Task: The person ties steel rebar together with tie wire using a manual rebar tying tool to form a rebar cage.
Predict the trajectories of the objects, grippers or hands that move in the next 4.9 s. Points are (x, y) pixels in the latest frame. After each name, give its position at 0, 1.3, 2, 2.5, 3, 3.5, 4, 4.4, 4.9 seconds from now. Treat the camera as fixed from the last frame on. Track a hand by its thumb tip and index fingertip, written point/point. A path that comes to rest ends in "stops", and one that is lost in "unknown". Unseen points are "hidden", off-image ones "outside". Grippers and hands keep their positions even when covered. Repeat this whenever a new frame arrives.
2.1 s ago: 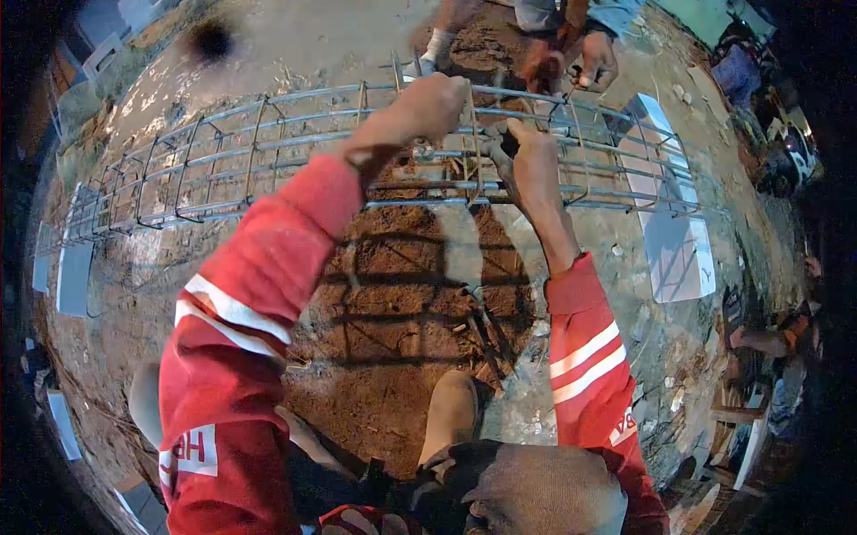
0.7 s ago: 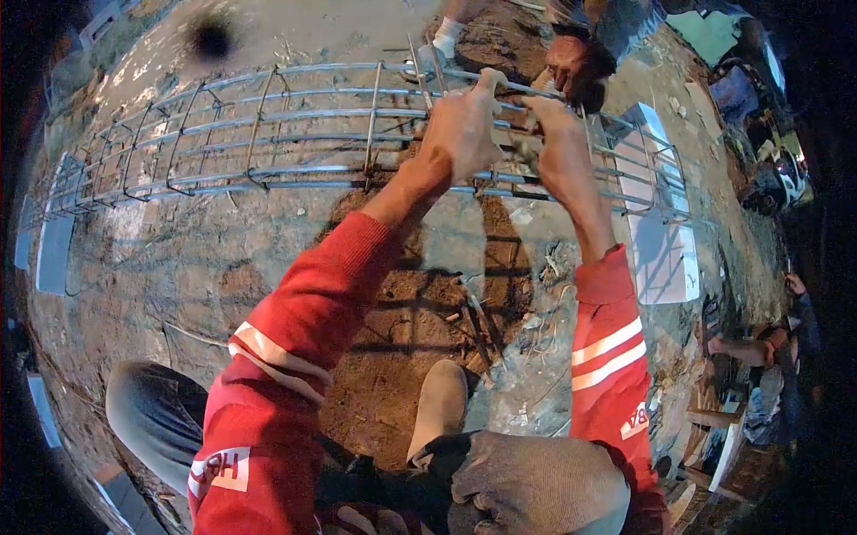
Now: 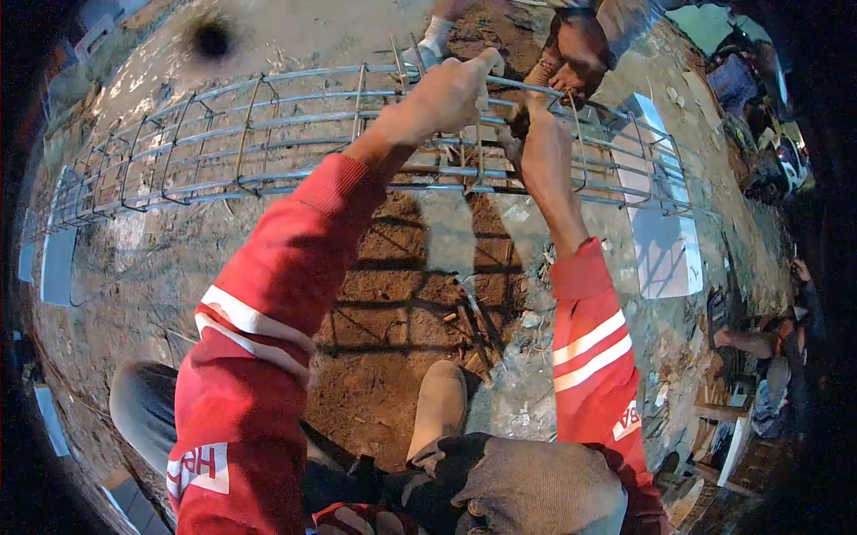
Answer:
long-handled steel tying pincers: (475, 317) (475, 317) (475, 317) (465, 318) (496, 347) (550, 120) (537, 121) stops
left hand: (495, 109)/(494, 71) (474, 130)/(480, 93) (478, 133)/(489, 88) (473, 120)/(483, 84) (459, 115)/(479, 85) (464, 107)/(475, 94) (464, 103)/(478, 90) (472, 109)/(481, 77) (464, 91)/(479, 76)
right hand: (505, 131)/(518, 114) (504, 126)/(498, 114) (500, 123)/(505, 125) (509, 419)/(509, 416) (492, 442)/(483, 427) (607, 149)/(597, 128) (587, 127)/(570, 114) (567, 128)/(554, 115) (573, 136)/(565, 113)

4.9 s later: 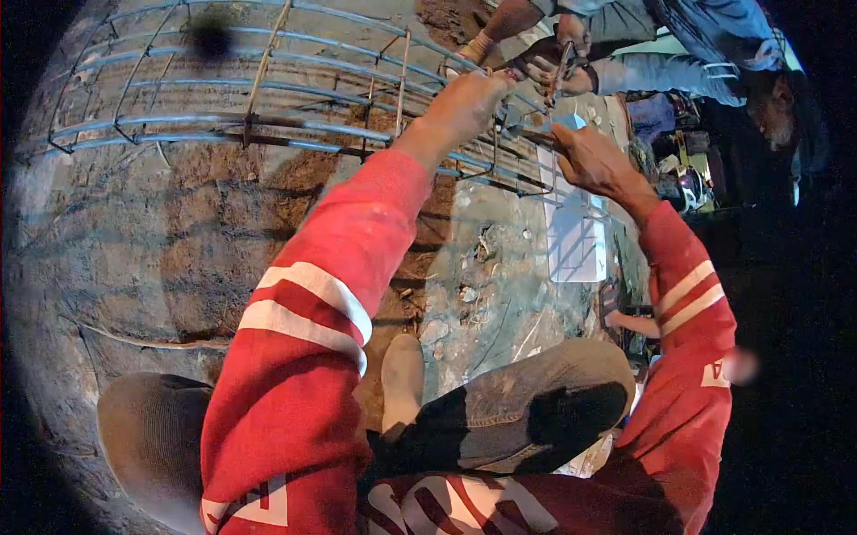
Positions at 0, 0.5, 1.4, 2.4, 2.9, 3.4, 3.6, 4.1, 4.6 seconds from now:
left hand: (495, 96)/(513, 89) (477, 105)/(481, 104) stops
right hand: (566, 158)/(564, 140) (570, 157)/(580, 122) (581, 157)/(576, 141) (581, 145)/(574, 134) (581, 154)/(578, 142) (591, 152)/(600, 146) (586, 159)/(586, 164) (571, 187)/(579, 177) (590, 152)/(598, 131)

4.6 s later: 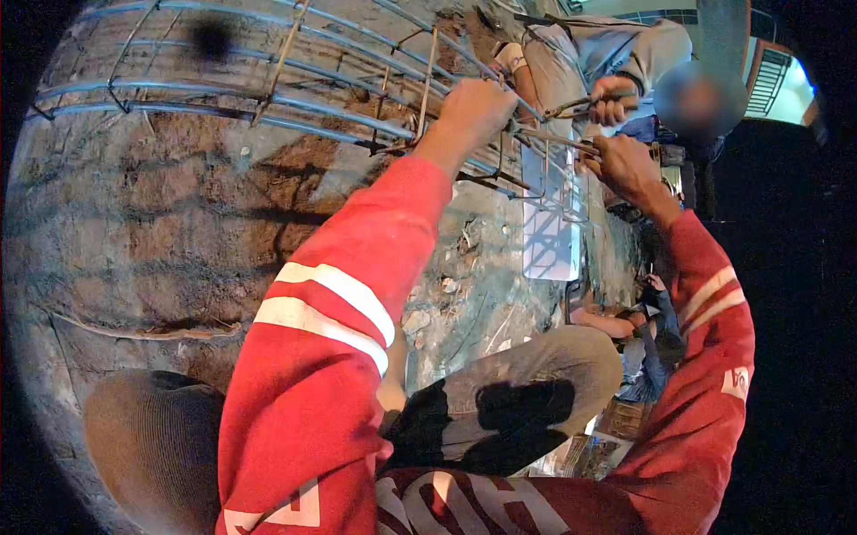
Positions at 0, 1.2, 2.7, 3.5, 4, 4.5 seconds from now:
long-handled steel tying pincers: (554, 144) (556, 141) (542, 199) hidden hidden hidden
left hand: (495, 111)/(493, 106) (497, 107)/(494, 102) (489, 109)/(492, 103) (579, 146)/(583, 126) (246, 182)/(268, 136) unknown
right hand: (590, 163)/(599, 145) (593, 197)/(612, 185) (555, 203)/(533, 212) (564, 171)/(554, 162) (460, 125)/(466, 120) (569, 201)/(573, 185)

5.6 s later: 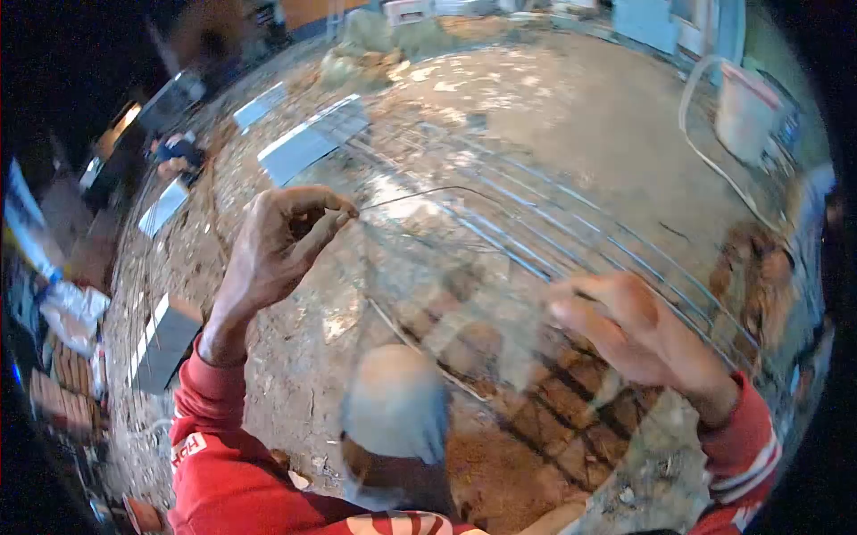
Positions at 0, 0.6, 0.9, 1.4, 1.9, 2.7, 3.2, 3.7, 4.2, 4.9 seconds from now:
long-handled steel tying pincers: hidden hidden hidden hidden (629, 534) (702, 449) (702, 434) (682, 414) (703, 432) (734, 416)
thin piece of tie wire: (435, 190) (704, 420) (729, 450) (751, 481) (702, 443) (721, 437) (723, 413) (730, 420) (725, 417) (727, 412)
left hand: (342, 216)/(346, 217) (711, 424)/(704, 406) (802, 355)/(792, 362) (783, 304)/(781, 304) (708, 446)/(700, 442) (723, 425)/(724, 420) (734, 392)/(731, 395) (735, 419)/(734, 415) (731, 412)/(738, 396) (722, 420)/(726, 408)
right hand: (565, 318)/(564, 303) (748, 353)/(730, 367) (780, 374)/(763, 373) unknown

